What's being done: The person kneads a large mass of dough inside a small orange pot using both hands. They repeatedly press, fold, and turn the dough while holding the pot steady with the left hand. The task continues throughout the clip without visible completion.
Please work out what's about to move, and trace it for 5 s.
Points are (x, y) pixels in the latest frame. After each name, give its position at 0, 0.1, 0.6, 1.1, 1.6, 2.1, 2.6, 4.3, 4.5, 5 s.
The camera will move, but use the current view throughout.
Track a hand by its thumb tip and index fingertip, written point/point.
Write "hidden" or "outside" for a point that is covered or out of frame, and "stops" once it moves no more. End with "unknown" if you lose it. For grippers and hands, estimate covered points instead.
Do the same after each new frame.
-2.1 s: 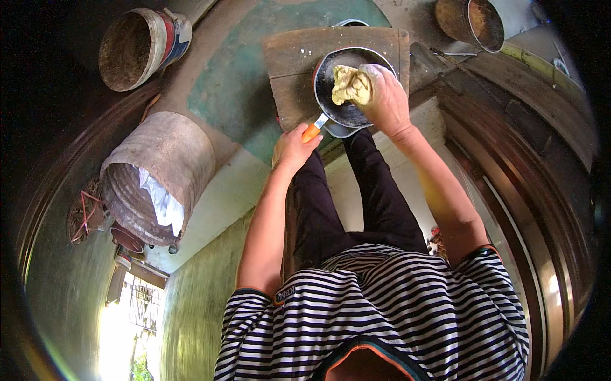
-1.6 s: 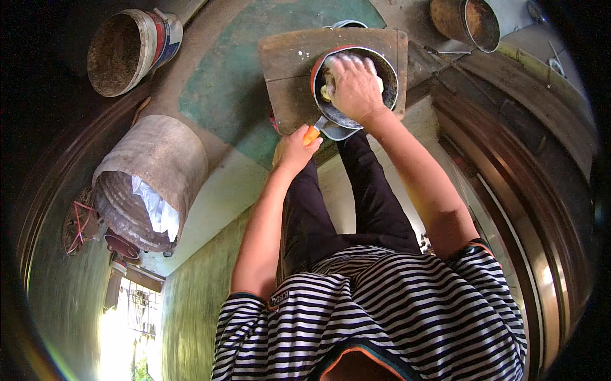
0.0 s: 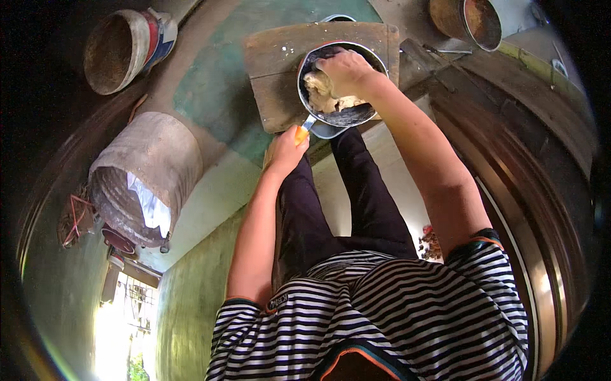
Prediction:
pale yellow dough: (327, 93) (328, 93) (346, 91) (324, 84) (340, 95) (354, 86) (353, 79) (342, 85) (346, 84) (347, 80)
right hand: (328, 83)/(322, 67) (332, 84)/(325, 70) (364, 99)/(361, 74) (337, 88)/(330, 69) (336, 105)/(338, 87) (330, 99)/(329, 87) (324, 89)/(322, 75) (327, 92)/(318, 75) (324, 91)/(318, 78) (321, 82)/(314, 73)

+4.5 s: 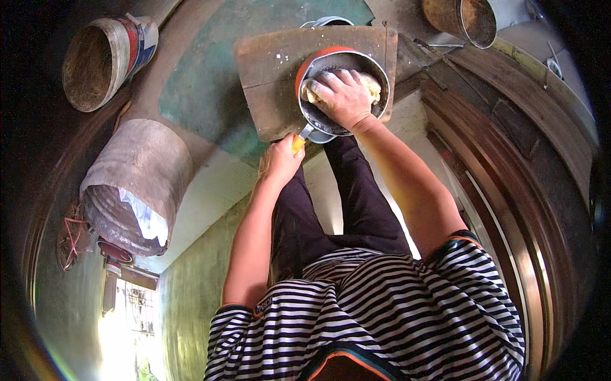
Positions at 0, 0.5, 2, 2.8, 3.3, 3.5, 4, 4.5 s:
pale yellow dough: (342, 90) (342, 85) (342, 100) (340, 103) (344, 96) (354, 97) (355, 92) (341, 93)
right hand: (319, 97)/(312, 84) (314, 87)/(307, 78) (346, 96)/(363, 66) (338, 114)/(335, 98) (325, 97)/(327, 85) (320, 98)/(322, 85) (318, 94)/(319, 86) (344, 104)/(356, 69)

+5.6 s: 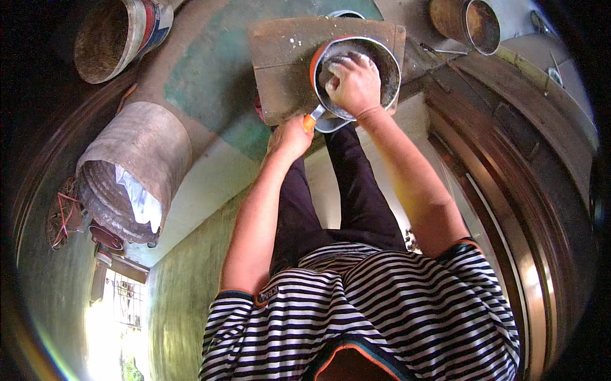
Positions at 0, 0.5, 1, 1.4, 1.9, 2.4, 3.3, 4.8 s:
pale yellow dough: (348, 79) (350, 69) (362, 70) (357, 81) (353, 105) (351, 91) (373, 84) (353, 94)
right hand: (335, 79)/(333, 67) (330, 79)/(333, 69) (327, 69)/(326, 57) (342, 97)/(331, 74) (353, 92)/(350, 80) (346, 93)/(354, 73) (334, 101)/(333, 89) (337, 86)/(345, 75)

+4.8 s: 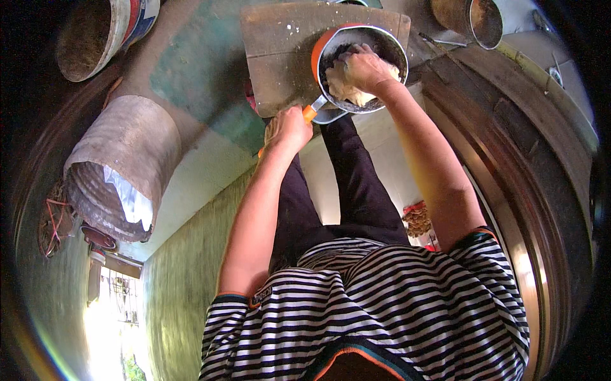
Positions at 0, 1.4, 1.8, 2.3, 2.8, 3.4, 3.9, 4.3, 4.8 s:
pale yellow dough: (353, 84) (379, 72) (379, 72) (379, 72) (379, 72) (361, 85) (353, 75) (353, 62) (360, 62)
right hand: (335, 75)/(342, 63) (332, 58)/(330, 44) (320, 64)/(315, 55) (331, 77)/(329, 67) (329, 57)/(336, 51) (356, 74)/(354, 52) (364, 81)/(363, 55) (337, 69)/(342, 49) (338, 68)/(341, 53)

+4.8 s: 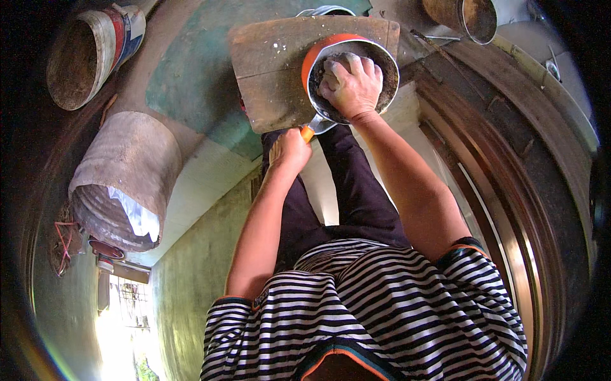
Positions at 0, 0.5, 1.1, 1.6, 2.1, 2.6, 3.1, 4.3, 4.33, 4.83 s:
pale yellow dough: (349, 76) (352, 77) (354, 82) (349, 85) (358, 90) (361, 73) (362, 72) (342, 86) (342, 83) (341, 71)
left hand: (304, 140)/(300, 139) (307, 142)/(304, 137) (299, 130)/(295, 125) (299, 132)/(295, 126) (304, 133)/(299, 128) (304, 137)/(299, 134) (306, 139)/(299, 137) (315, 137)/(307, 133) (315, 138)/(307, 134) (316, 139)/(304, 140)
right hand: (328, 82)/(330, 68) (325, 76)/(329, 56) (339, 67)/(336, 52) (345, 88)/(347, 65) (344, 95)/(340, 79) (326, 97)/(317, 70) (320, 92)/(315, 72) (362, 86)/(360, 67) (358, 85)/(358, 65) (336, 78)/(332, 56)

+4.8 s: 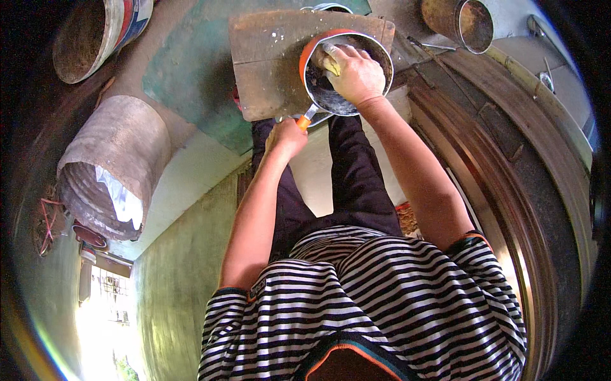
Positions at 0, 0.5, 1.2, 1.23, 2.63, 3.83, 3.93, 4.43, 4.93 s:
pale yellow dough: (334, 64) (348, 72) (335, 76) (338, 79) (329, 76) (331, 78) (330, 82) (334, 75) (329, 67)
right hand: (329, 71)/(327, 50) (320, 73)/(324, 49) (331, 87)/(337, 55) (334, 90)/(342, 56) (321, 89)/(330, 74) (328, 85)/(338, 54) (332, 85)/(340, 58) (333, 98)/(340, 84) (312, 71)/(328, 46)

